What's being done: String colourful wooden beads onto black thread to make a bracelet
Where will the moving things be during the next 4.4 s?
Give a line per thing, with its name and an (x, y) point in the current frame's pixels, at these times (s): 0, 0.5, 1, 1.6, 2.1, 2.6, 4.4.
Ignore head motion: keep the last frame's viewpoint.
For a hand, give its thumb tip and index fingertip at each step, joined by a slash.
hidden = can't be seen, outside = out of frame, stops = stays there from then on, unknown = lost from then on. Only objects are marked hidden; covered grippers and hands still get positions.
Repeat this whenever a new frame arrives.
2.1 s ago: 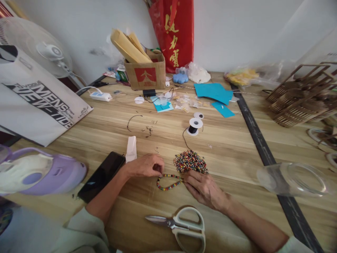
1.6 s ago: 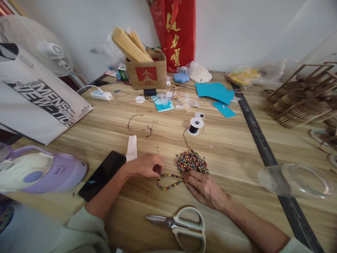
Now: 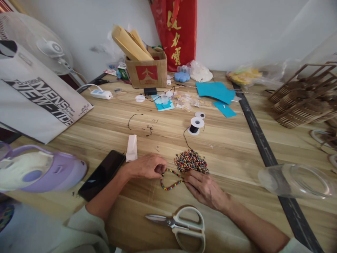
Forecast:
left hand: (160, 176)/(160, 175) (159, 181)/(161, 184) (161, 177)/(162, 181) (162, 178)/(162, 181) (163, 180)/(163, 183) (163, 182)/(164, 184) (170, 185)/(168, 187)

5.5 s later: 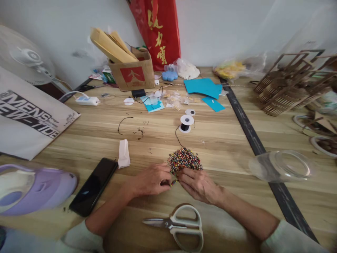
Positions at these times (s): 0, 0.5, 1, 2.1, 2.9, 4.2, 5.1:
left hand: (169, 186)/(166, 188) (168, 185)/(167, 188) (171, 184)/(169, 186) (174, 180)/(173, 183) (176, 176)/(175, 177) (176, 169)/(175, 169) (174, 169)/(173, 169)

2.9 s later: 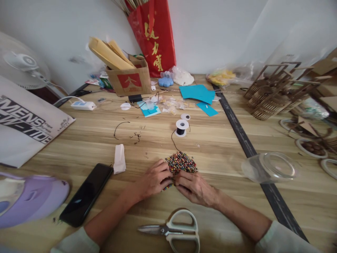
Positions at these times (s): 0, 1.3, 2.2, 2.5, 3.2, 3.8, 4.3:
left hand: (172, 180)/(171, 181) (172, 173)/(170, 173) (170, 173)/(169, 173) (171, 174)/(169, 175) (172, 174)/(169, 174) (171, 172)/(167, 172) (169, 170)/(166, 170)
right hand: (177, 185)/(177, 190) (178, 190)/(174, 190) (177, 190)/(173, 192) (177, 189)/(172, 188) (179, 182)/(173, 181) (180, 182)/(174, 182) (179, 185)/(172, 184)

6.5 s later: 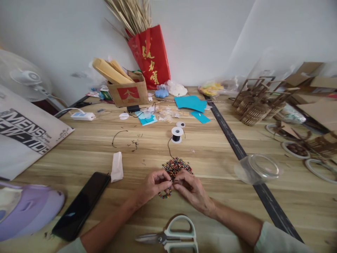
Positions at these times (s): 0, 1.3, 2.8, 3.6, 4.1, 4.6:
colourful beaded bracelet on black thread: (166, 193) (166, 195) (167, 196) (169, 196) (170, 198) (167, 194)
left hand: (174, 184)/(169, 185) (174, 186)/(172, 188) (175, 190)/(172, 190) (175, 190)/(172, 193) (173, 190)/(173, 192) (171, 184)/(170, 188)

